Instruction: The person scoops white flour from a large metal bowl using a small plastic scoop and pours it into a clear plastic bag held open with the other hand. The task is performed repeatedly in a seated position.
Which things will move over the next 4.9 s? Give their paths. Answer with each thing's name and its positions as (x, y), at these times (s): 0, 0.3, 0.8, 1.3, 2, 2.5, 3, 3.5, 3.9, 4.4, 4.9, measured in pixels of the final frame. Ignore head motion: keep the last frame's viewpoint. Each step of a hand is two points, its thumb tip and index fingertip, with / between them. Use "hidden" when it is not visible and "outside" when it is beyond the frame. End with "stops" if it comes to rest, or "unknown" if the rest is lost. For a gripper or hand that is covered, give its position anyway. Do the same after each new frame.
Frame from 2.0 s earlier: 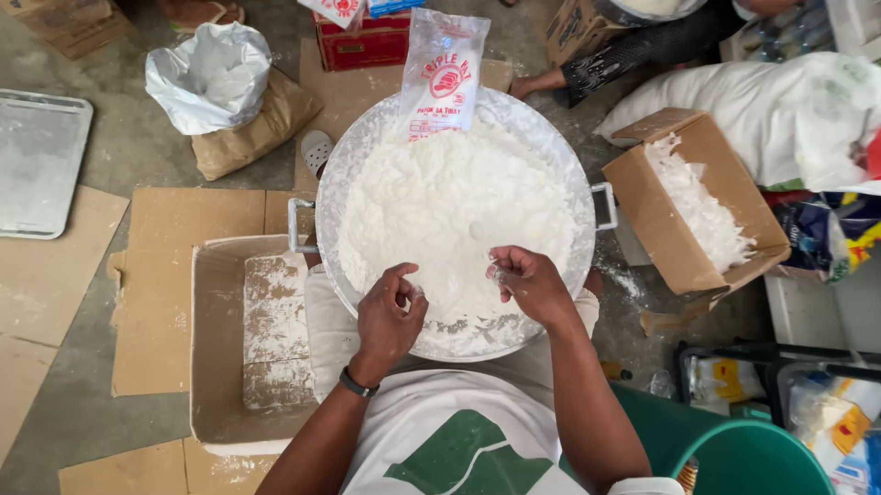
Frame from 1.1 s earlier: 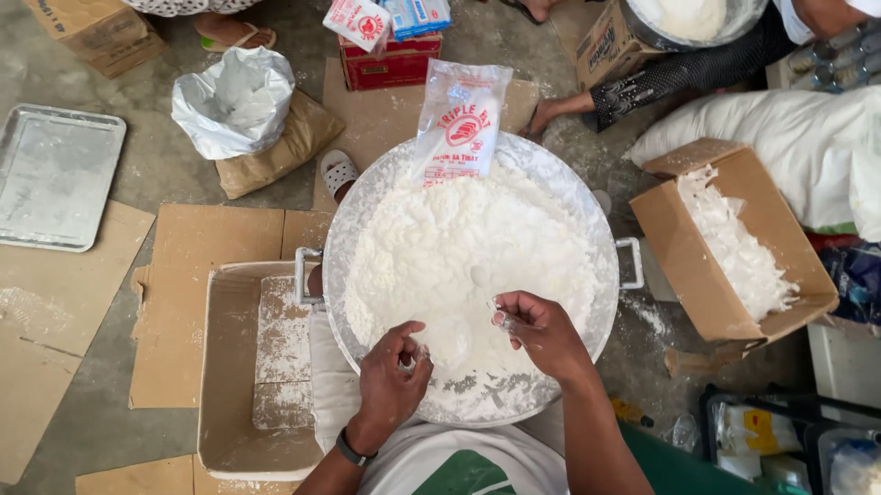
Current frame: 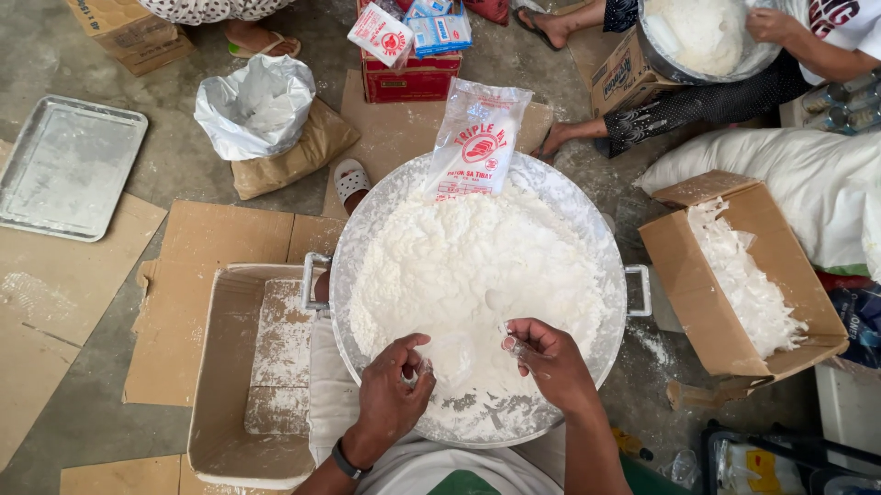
small white plastic scoop: (502, 322) (498, 325) (496, 330) (496, 332) (495, 328) (496, 329) (496, 333) (493, 332) (498, 313) (444, 89) (439, 77)
right hand: (506, 343)/(503, 331) (503, 347)/(499, 335) (501, 351)/(498, 337) (502, 353)/(497, 339) (501, 348)/(497, 336) (502, 350)/(499, 340) (501, 352)/(498, 341) (498, 353)/(497, 342) (506, 338)/(502, 316) (464, 90)/(495, 17) (459, 82)/outside

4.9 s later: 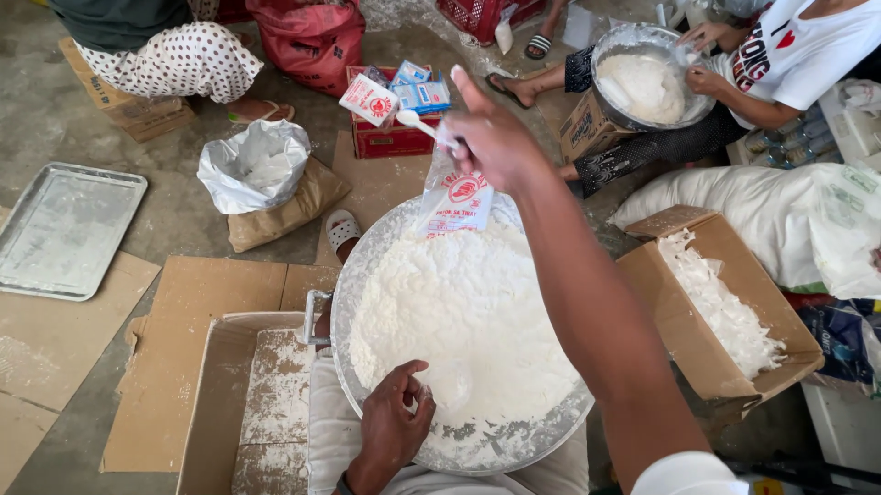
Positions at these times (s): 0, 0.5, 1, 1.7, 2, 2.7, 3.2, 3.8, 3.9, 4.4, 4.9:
small white plastic scoop: (428, 131) (505, 327) (493, 370) (492, 378) (491, 378) (497, 370) (486, 370) stops
right hand: (445, 133)/(461, 69) (521, 352)/(508, 342) (501, 386)/(500, 378) (501, 390)/(498, 386) (501, 390)/(498, 387) (502, 384)/(498, 376) stops

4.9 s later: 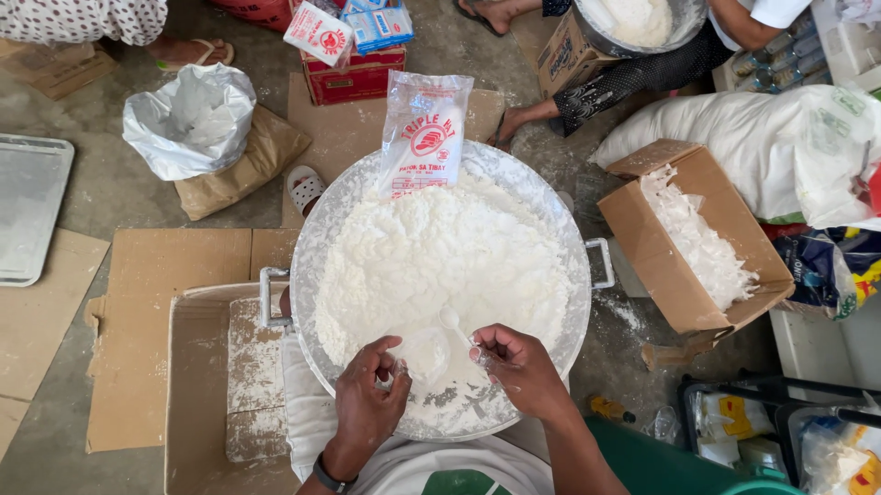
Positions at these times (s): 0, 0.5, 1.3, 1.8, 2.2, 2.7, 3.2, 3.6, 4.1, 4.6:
small white plastic scoop: (463, 336) (463, 338) (458, 338) (456, 335) (473, 324) (429, 273) (442, 341) (442, 309) (419, 289) (456, 345)
right hand: (473, 353)/(473, 349) (472, 355)/(471, 350) (467, 354)/(465, 350) (467, 355)/(463, 343) (482, 334)/(481, 333) (435, 279)/(434, 276) (463, 351)/(452, 347) (454, 318)/(453, 312) (431, 295)/(429, 292) (479, 363)/(473, 360)

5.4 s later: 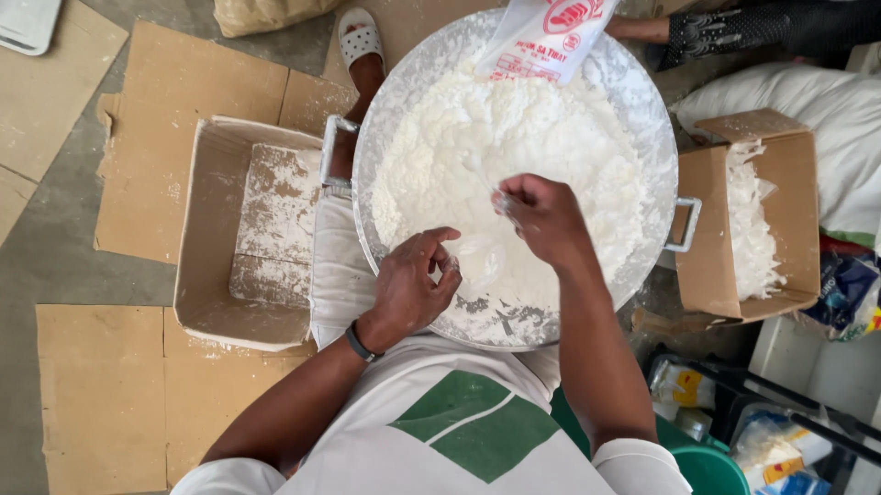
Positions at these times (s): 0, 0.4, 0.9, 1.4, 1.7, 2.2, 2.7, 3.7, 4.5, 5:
small white plastic scoop: (491, 194) (534, 241) (460, 185) (527, 261) (496, 210) (466, 186) (522, 268) (481, 187) (524, 277) (465, 195)
right hand: (502, 201)/(498, 199) (552, 263)/(548, 256) (472, 194)/(465, 190) (553, 280)/(544, 272) (509, 220)/(506, 218) (480, 194)/(476, 192) (539, 277)/(535, 270) (495, 199)/(490, 197) (539, 280)/(535, 280) (476, 204)/(472, 201)

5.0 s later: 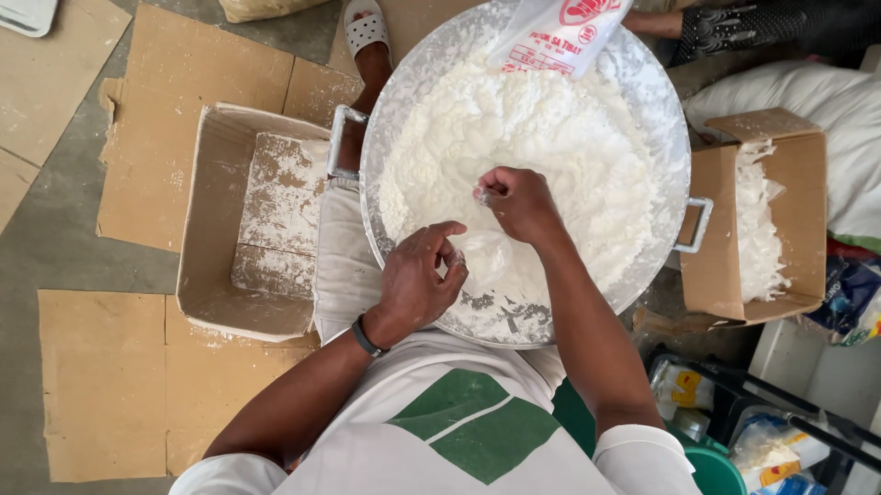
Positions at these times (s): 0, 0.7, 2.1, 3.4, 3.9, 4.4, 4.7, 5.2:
small white plastic scoop: (474, 188) (529, 252) (524, 212) (534, 237) (520, 269) (493, 212) (457, 199) (542, 261)
right hand: (484, 197)/(480, 195) (552, 267)/(548, 265) (536, 220)/(528, 216) (544, 237)/(541, 235) (524, 279)/(532, 273) (502, 221)/(500, 213) (472, 206)/(465, 202) (558, 263)/(550, 255)

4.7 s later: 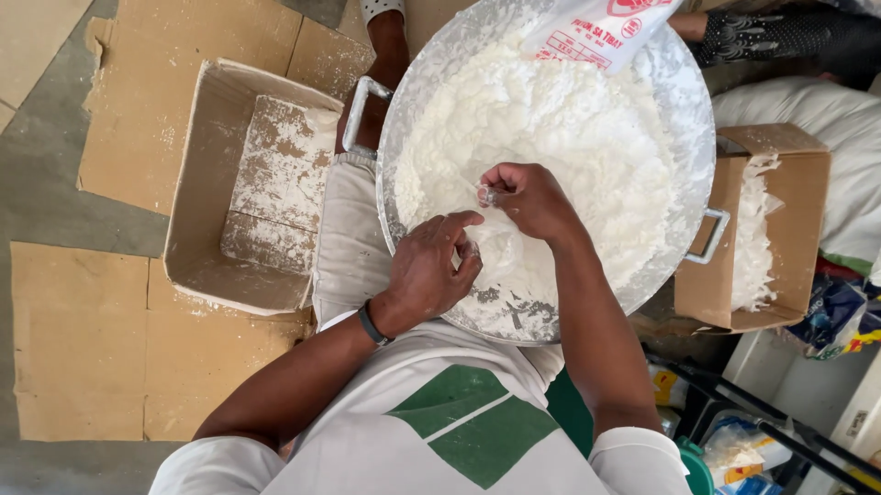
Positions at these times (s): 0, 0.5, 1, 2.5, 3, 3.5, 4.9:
small white plastic scoop: (474, 188) (560, 262) (498, 186) (502, 198) (583, 236) (520, 183) (482, 190)
left hand: (470, 248)/(482, 220) (472, 248)/(475, 214) (474, 250)/(484, 234) (475, 249)/(483, 235) (473, 250)/(476, 234) (475, 249)/(481, 237) (474, 255)/(485, 244)
right hand: (488, 197)/(481, 193) (577, 266)/(568, 256) (511, 201)/(508, 198) (512, 211)/(510, 207) (596, 247)/(591, 234) (528, 192)/(521, 188) (500, 201)/(494, 199)

